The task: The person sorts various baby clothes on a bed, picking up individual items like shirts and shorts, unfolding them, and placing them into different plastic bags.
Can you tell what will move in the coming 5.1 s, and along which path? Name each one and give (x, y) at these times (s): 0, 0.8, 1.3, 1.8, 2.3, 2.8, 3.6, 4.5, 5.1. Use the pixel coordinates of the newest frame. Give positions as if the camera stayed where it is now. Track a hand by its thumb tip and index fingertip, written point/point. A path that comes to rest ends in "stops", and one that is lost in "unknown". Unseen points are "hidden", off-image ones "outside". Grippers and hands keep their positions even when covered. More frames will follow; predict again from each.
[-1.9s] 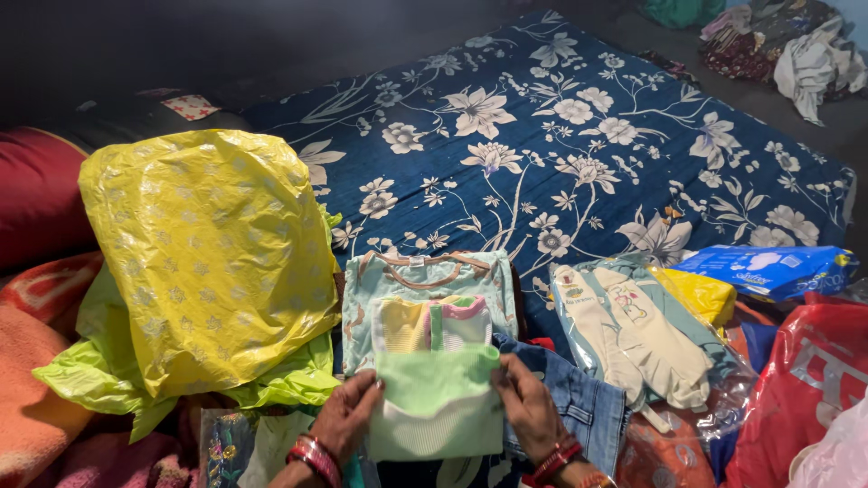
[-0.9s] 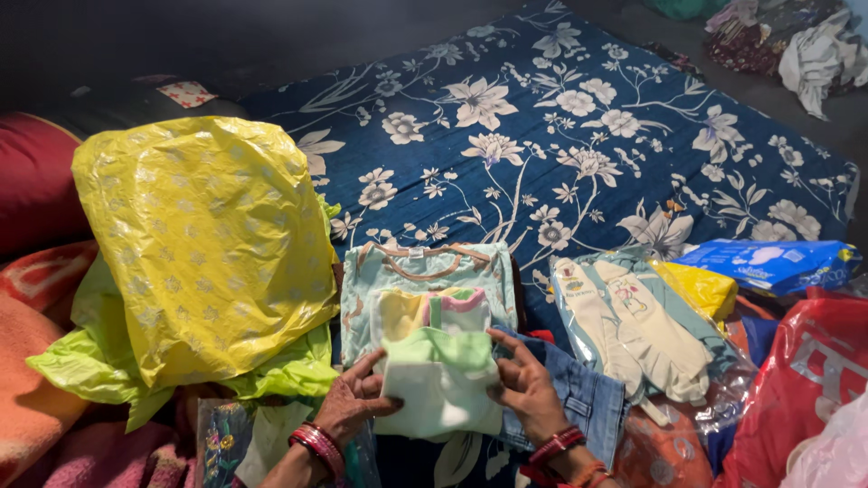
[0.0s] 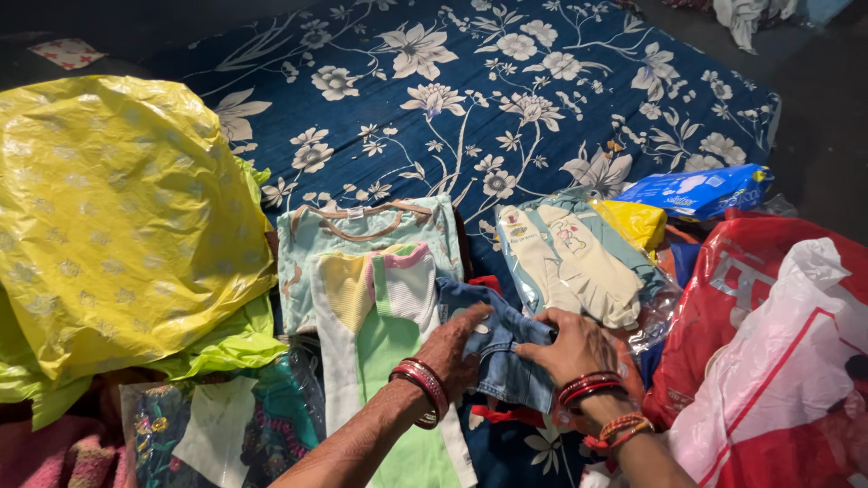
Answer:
denim baby shorts with bunny patch: (505, 346) (433, 410) (405, 441) (409, 425) (405, 426) (401, 433) (419, 403) (419, 422) (414, 422)
left hand: (469, 357)/(487, 306) (376, 399)/(383, 396) (356, 439)/(355, 399) (373, 424)/(362, 383) (367, 384)/(348, 372) (363, 411)/(338, 387) unknown
right hand: (519, 350)/(540, 322) (488, 383)/(483, 366) (465, 464)/(457, 431) (453, 484)/(438, 450) (451, 487)/(433, 445) outside/(439, 456) (421, 357)/(414, 309) (452, 408)/(475, 388) (445, 435)/(448, 407)

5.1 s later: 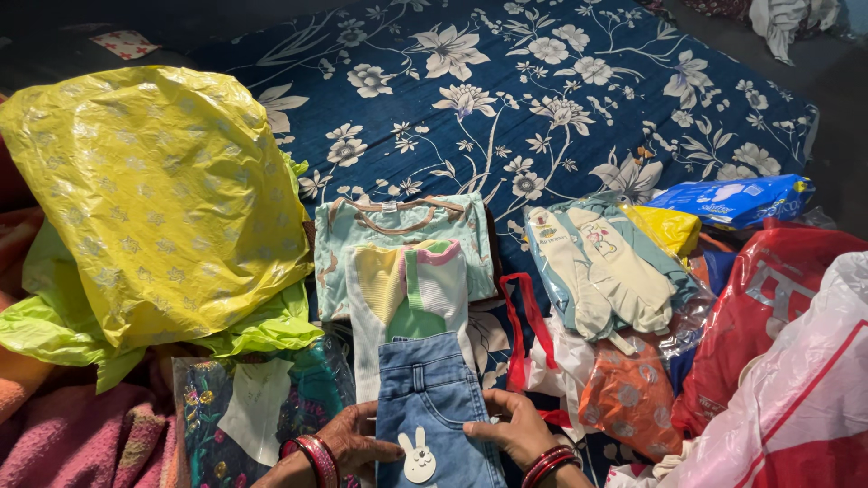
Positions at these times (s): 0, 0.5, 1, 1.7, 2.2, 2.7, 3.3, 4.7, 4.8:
green and white baby T-shirt: (411, 320) (411, 320) (411, 320) (411, 320) outside outside (442, 360) (461, 443) (462, 450)
denim baby shorts with bunny patch: (434, 418) (434, 397) (517, 304) (577, 283) (570, 283) stops
left hand: (398, 453)/(402, 421) (415, 414)/(421, 368) (454, 351)/(445, 314) (484, 340)/(460, 309) (414, 355)/(409, 330) (416, 403)/(408, 373) (401, 348)/(387, 306) (374, 466)/(345, 472) (356, 475)/(330, 478)
right hand: (468, 430)/(470, 404) (471, 414)/(467, 378) (537, 325)/(545, 309) (513, 305)/(551, 260) (447, 376)/(466, 312) (502, 396)/(511, 349) (424, 349)/(425, 310) (499, 439)/(514, 411) (505, 444)/(520, 421)

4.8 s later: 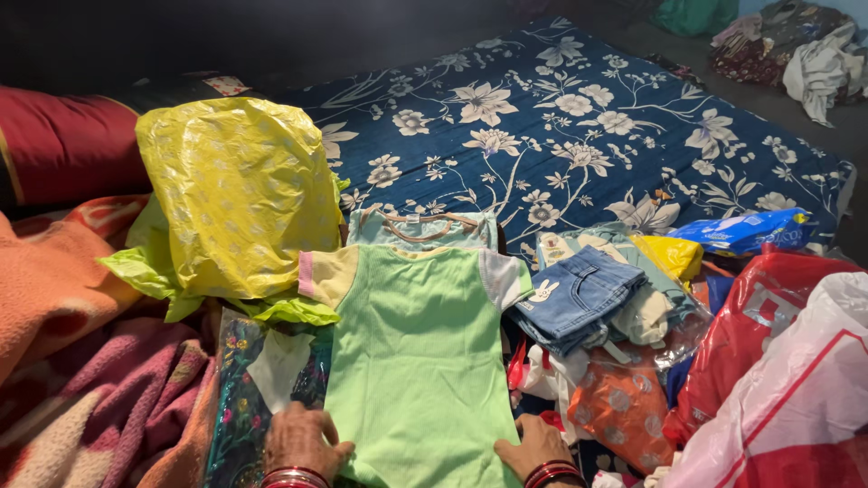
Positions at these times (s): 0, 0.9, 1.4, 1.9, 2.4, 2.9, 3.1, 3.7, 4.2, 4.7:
left hand: (353, 443)/(331, 442) outside/(353, 470) outside/(375, 466) (375, 439)/(366, 420) (375, 434)/(360, 403) (308, 274)/(300, 268) (322, 284)/(300, 281) (364, 254)/(365, 259) (370, 285)/(373, 282) (376, 293)/(381, 282)
right hand: (498, 446)/(518, 430) outside/(477, 450) (440, 473)/(455, 421) (436, 463)/(454, 405) (431, 447)/(447, 404) (345, 417)/(370, 385) (353, 404)/(377, 381) (353, 403)/(384, 381) (354, 419)/(395, 387) (363, 449)/(390, 404)

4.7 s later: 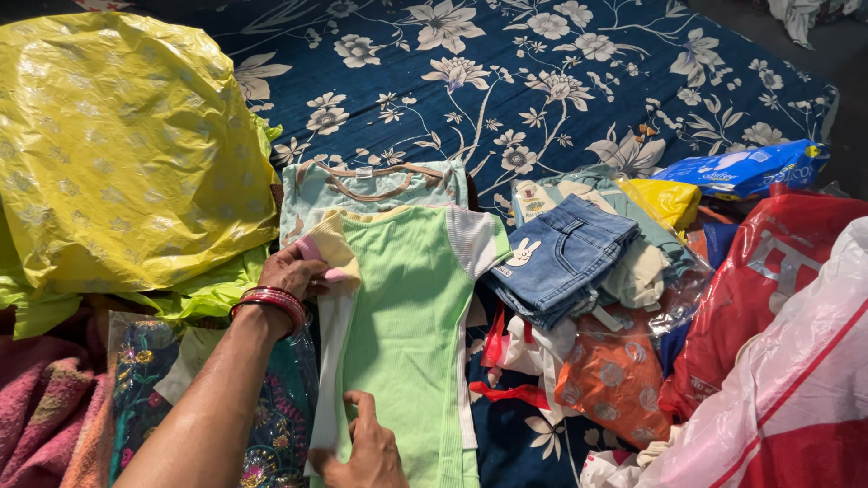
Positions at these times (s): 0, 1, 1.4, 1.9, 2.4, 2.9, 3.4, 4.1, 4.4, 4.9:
left hand: (326, 262)/(331, 247) (348, 248)/(346, 217) (337, 262)/(345, 222) (337, 242)/(321, 204) (338, 278)/(335, 245) (331, 448)/(313, 449) (418, 433)/(412, 420) (429, 285)/(433, 266) (387, 257)/(407, 254) (408, 242)/(408, 225)
right hand: (322, 453)/(353, 394) (317, 457)/(353, 393) (330, 448)/(358, 399) (326, 469)/(367, 394) (345, 475)/(383, 410) outside/(390, 419) (446, 407)/(459, 387) (436, 273)/(466, 246) (410, 289)/(424, 255) (416, 273)/(418, 261)

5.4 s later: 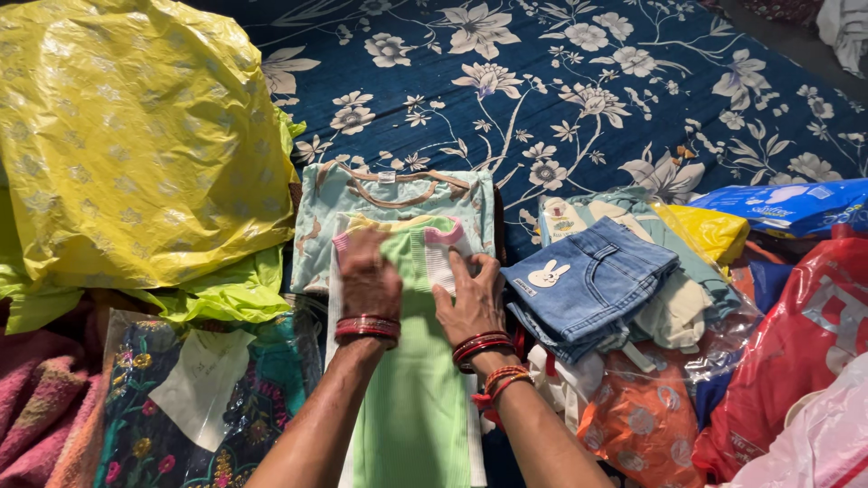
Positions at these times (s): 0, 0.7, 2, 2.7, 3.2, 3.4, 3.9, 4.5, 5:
green and white baby T-shirt: (414, 352) (410, 354) (409, 355) (404, 355) (407, 356) (406, 356) (403, 357) (404, 382) (417, 397)
left hand: (392, 268)/(389, 239) (361, 255)/(352, 255) (345, 252)/(337, 251) (329, 260)/(317, 246) (329, 269)/(296, 253) (315, 268)/(295, 256) (352, 324)/(340, 269) (363, 474)/(331, 427) outside
right hand: (437, 287)/(454, 250) (435, 290)/(460, 247) (464, 238)/(471, 233) (465, 242)/(484, 246) (464, 256)/(483, 271) (469, 260)/(486, 266) (427, 306)/(443, 254) (452, 460)/(472, 418) outside/(511, 444)

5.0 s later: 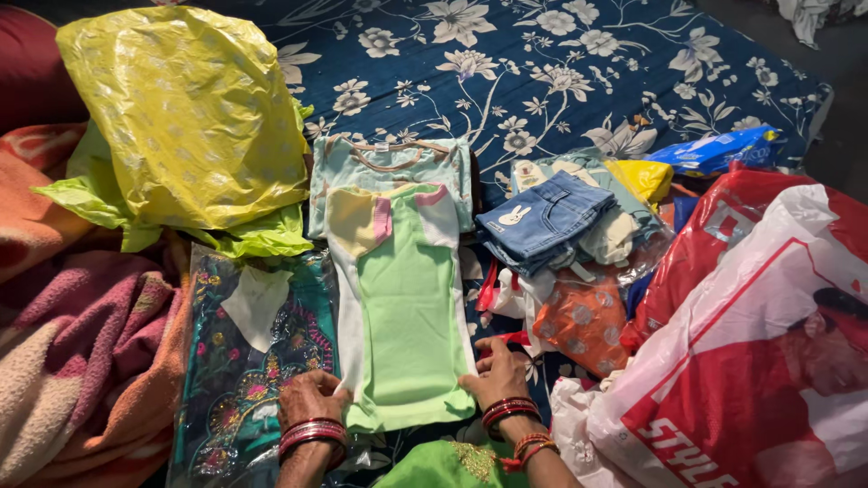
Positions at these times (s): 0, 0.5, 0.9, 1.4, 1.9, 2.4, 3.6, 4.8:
green and white baby T-shirt: (404, 305) (399, 307) (399, 307) (399, 307) (399, 307) (403, 294) (389, 249) (383, 131)
denim baby shorts with bunny patch: (545, 220) (545, 220) (549, 226) (429, 326) (408, 367) (412, 362) (373, 205) (382, 156)
left hand: (345, 391)/(339, 385) (470, 314)/(473, 276) (499, 296)/(501, 225) (392, 320)/(386, 325) (356, 370)/(336, 351) (357, 371)/(330, 372) (347, 236)/(338, 236) (329, 177)/(323, 140)
right hand: (462, 378)/(481, 345) (532, 241)/(569, 254) (533, 233)/(543, 248) (514, 298)/(513, 290) (463, 358)/(464, 357) (480, 355)/(484, 359) (445, 218)/(455, 205) (447, 172)/(445, 152)

